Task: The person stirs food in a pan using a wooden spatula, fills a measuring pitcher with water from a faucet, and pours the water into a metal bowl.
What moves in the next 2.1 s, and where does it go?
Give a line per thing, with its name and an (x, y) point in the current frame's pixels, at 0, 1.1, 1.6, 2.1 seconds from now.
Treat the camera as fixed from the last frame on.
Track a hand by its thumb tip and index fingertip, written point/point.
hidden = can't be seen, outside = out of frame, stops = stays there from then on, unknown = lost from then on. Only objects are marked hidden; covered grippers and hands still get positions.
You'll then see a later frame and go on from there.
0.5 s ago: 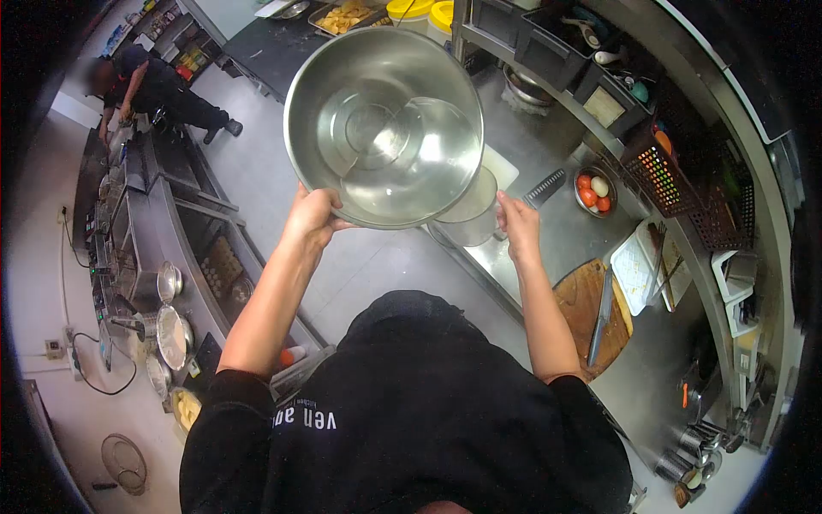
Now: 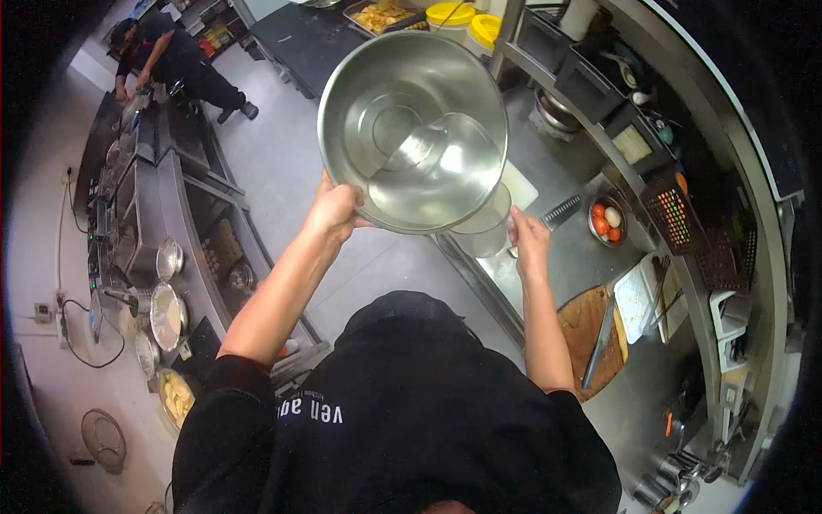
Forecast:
large metal bowl: (412, 131) (263, 80) (247, 66) (272, 43)
clear plastic measuring pitcher: (484, 225) (356, 117) (327, 59) (332, 51)
left hand: (359, 195)/(353, 169) (239, 132)/(251, 125) (223, 105)/(230, 102) (239, 78)/(243, 76)
right hand: (514, 209)/(509, 225) (385, 95)/(383, 104) (348, 52)/(345, 61) (332, 62)/(343, 61)

